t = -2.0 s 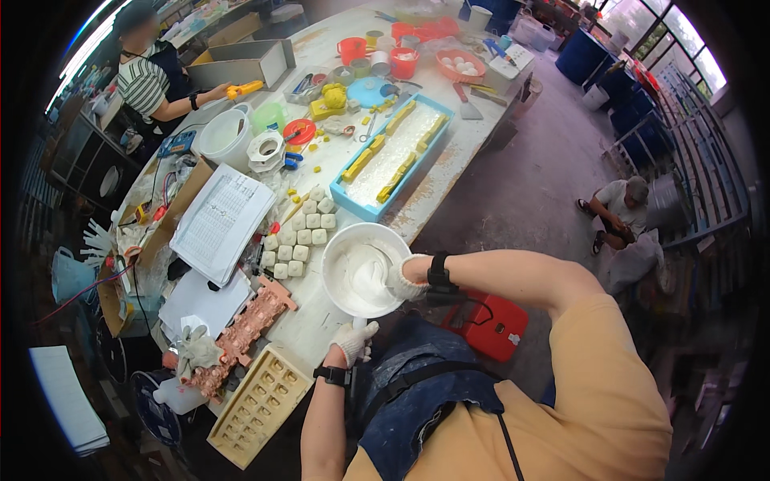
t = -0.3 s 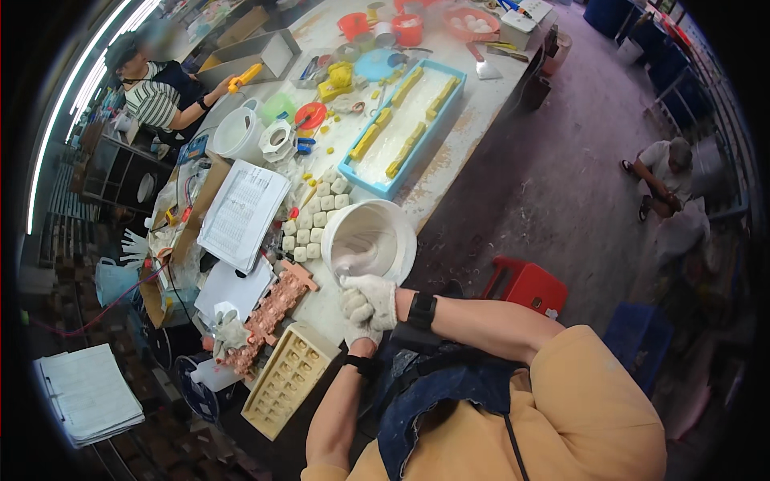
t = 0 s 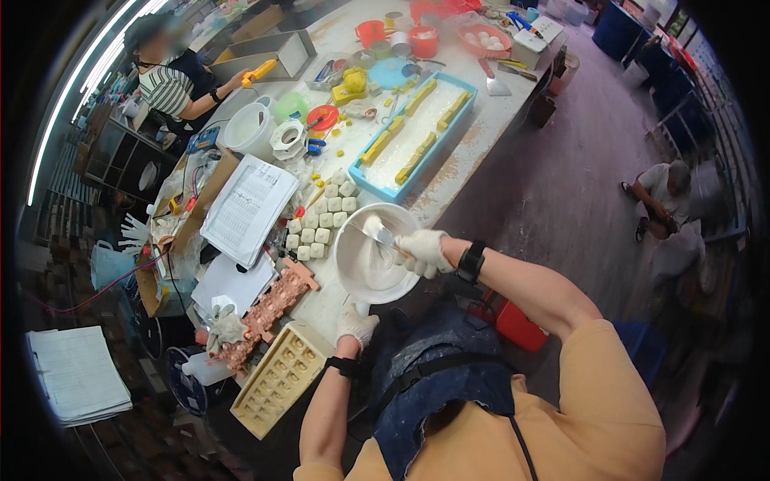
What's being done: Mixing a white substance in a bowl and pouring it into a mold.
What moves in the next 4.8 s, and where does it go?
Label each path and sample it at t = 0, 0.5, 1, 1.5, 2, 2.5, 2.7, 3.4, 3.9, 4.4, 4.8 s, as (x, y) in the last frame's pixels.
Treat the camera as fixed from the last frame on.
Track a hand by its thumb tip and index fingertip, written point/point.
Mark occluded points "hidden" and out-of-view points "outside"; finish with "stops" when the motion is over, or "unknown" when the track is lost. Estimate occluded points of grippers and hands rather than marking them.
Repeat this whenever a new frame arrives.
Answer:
metal spatula with wooden handle: (390, 240) (394, 201) (414, 277) (377, 252) (380, 236) (350, 266) (384, 281) (376, 265) (377, 225) (364, 283) (377, 235)
left hand: (375, 315)/(360, 307) (364, 300)/(350, 290) (362, 299)/(345, 290) (385, 315)/(373, 314) (394, 323)/(386, 325) (397, 318)/(391, 322) (396, 315)/(390, 322) (396, 312)/(391, 319) (399, 312)/(394, 318) stops
right hand: (400, 243)/(405, 252) (414, 204)/(411, 200) (415, 290)/(417, 305) (384, 254)/(396, 265) (382, 235)/(388, 229) (348, 273)/(359, 261) (385, 285)/(388, 280) (371, 271)/(378, 265) (370, 204)/(382, 202) (359, 285)/(366, 279) (381, 225)/(384, 219)

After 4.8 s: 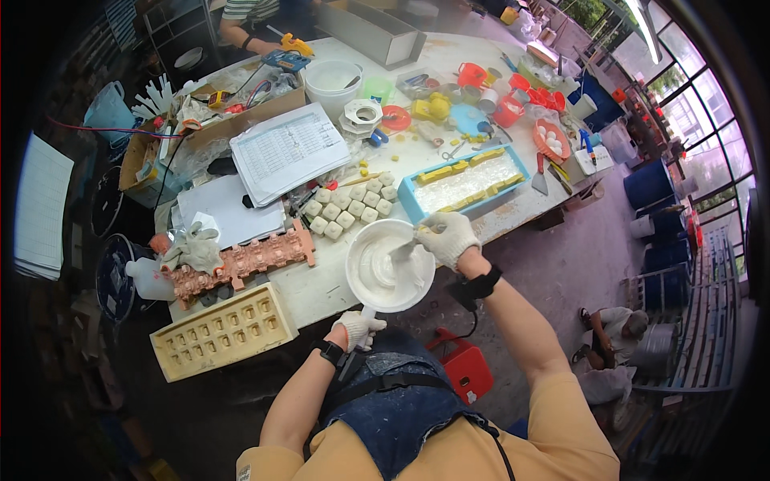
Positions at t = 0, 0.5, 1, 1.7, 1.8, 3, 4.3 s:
metal spatula with wooden handle: (408, 248) (422, 267) (396, 242) (379, 242) (394, 237) (389, 300) (442, 225)
left hand: (384, 324)/(375, 326) (387, 322)/(378, 326) (389, 324)/(380, 327) (386, 325)/(377, 328) (385, 323)/(376, 327) (354, 302)/(341, 287) (361, 297)/(345, 281)
right hand: (418, 241)/(420, 238) (429, 265)/(428, 262) (423, 243)/(420, 240) (395, 235)/(397, 237) (411, 230)/(409, 233) (391, 313)/(397, 322) (458, 242)/(455, 237)

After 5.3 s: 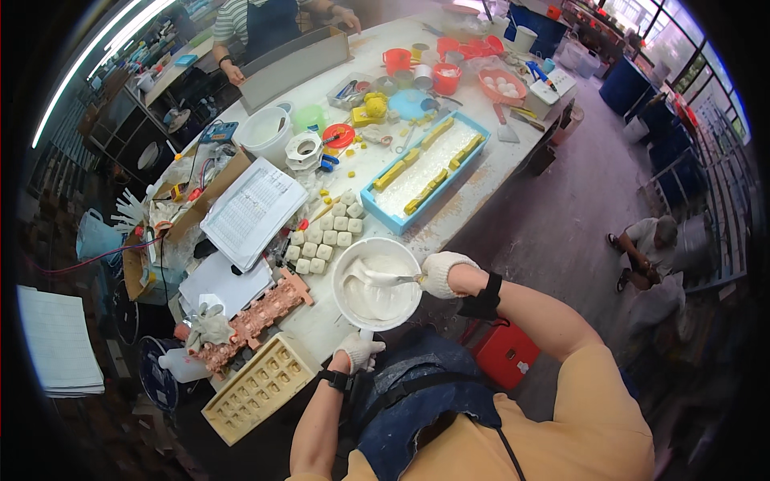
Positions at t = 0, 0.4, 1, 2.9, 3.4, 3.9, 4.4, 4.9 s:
metal spatula with wooden handle: (404, 280) (375, 235) (384, 289) (388, 304) (410, 267) (381, 235) (394, 314) (366, 265)
left hand: (384, 345)/(376, 348) (386, 343)/(378, 346) (389, 336)/(381, 342) (393, 336)/(388, 341) (390, 334)/(382, 339) (364, 325)/(348, 320) (360, 324)/(347, 318) (366, 339)/(354, 326)
right hand: (415, 277)/(425, 278) (364, 220)/(377, 226) (386, 298)/(387, 294) (394, 314)/(402, 313) (420, 272)/(424, 280) (403, 235)/(400, 229) (392, 327)/(402, 338) (366, 257)/(378, 268)

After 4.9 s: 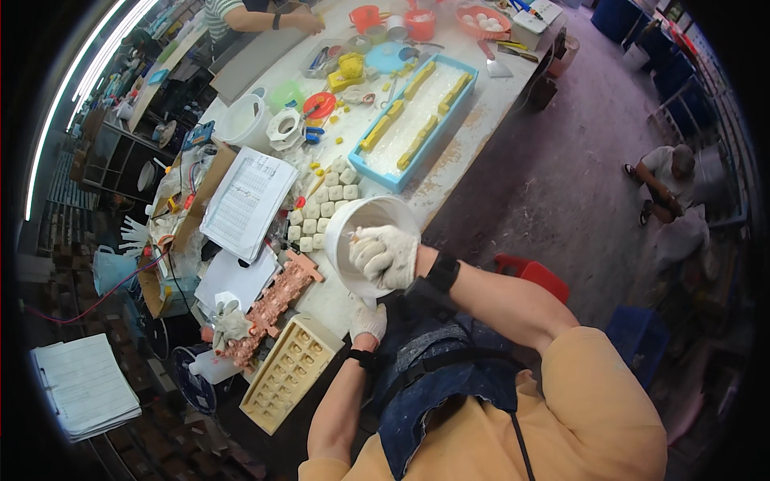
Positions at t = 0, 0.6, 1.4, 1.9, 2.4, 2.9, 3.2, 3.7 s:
metal spatula with wooden handle: (355, 237) (363, 200) (362, 238) (378, 214) (349, 222) (384, 232) (360, 237) (372, 221)
left hand: (380, 308)/(366, 298) (360, 302)/(341, 292) (400, 303)/(394, 311) (401, 305)/(395, 310) (406, 300)/(400, 306) (405, 296)/(401, 303) stops
right hand: (355, 228)/(368, 237) (378, 208)/(374, 202) (368, 234)/(371, 240) (389, 211)/(402, 206) (338, 205)/(354, 208) (368, 216)/(378, 215) (356, 239)/(359, 231) (381, 208)/(381, 201)

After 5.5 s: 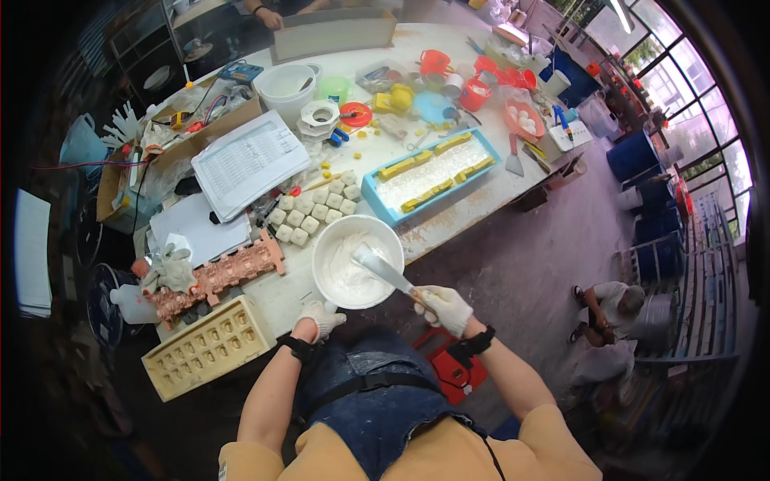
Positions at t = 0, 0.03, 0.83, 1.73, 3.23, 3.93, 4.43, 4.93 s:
white plastic bowl with handle: (357, 262) (358, 262) (358, 260) (357, 254) (345, 254) (345, 273) stops
metal spatula with wooden handle: (393, 278) (387, 277) (417, 246) (401, 256) (335, 259) (349, 254) (359, 251) (358, 293)
left hand: (345, 318)/(328, 325) (345, 318)/(328, 325) (345, 318)/(327, 323) (315, 299)/(305, 289) (329, 315)/(318, 301) (346, 333)/(337, 337) (348, 327)/(342, 331) (349, 326)/(341, 332)
right hand: (431, 296)/(422, 293) (418, 297)/(410, 298) (447, 267)/(444, 257) (421, 279)/(419, 270) (339, 266)/(350, 274) (348, 276)/(344, 274) (383, 249)/(385, 243) (362, 294)/(363, 296)

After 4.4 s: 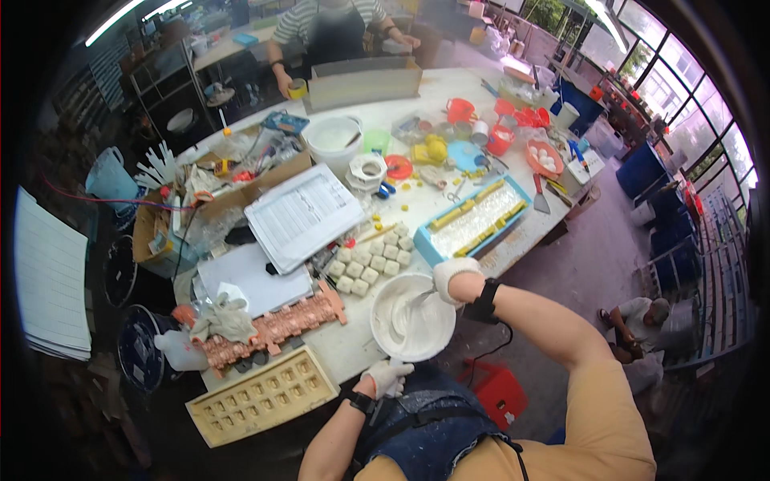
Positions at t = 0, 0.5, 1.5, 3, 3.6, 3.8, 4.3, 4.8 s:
white plastic bowl with handle: (411, 317) (406, 317) (410, 317) (434, 220) (460, 205) (475, 195) (498, 171) (511, 158)
metal spatula with wooden handle: (422, 297) (417, 336) (446, 335) (513, 214) (528, 198) (535, 197) (550, 184) (555, 178)
left hand: (412, 367)/(406, 372) (413, 366)/(404, 373) (407, 367)/(401, 368) (444, 270)/(428, 263) (476, 249)/(463, 244) (483, 234)/(473, 226) (500, 205)/(488, 195) (513, 190)/(502, 181)
right hand: (445, 293)/(445, 287) (422, 336)/(422, 338) (459, 339)/(450, 334) (523, 225)/(514, 211) (537, 208)/(529, 195) (542, 207)/(535, 193) (556, 197)/(553, 180) (562, 192)/(558, 178)

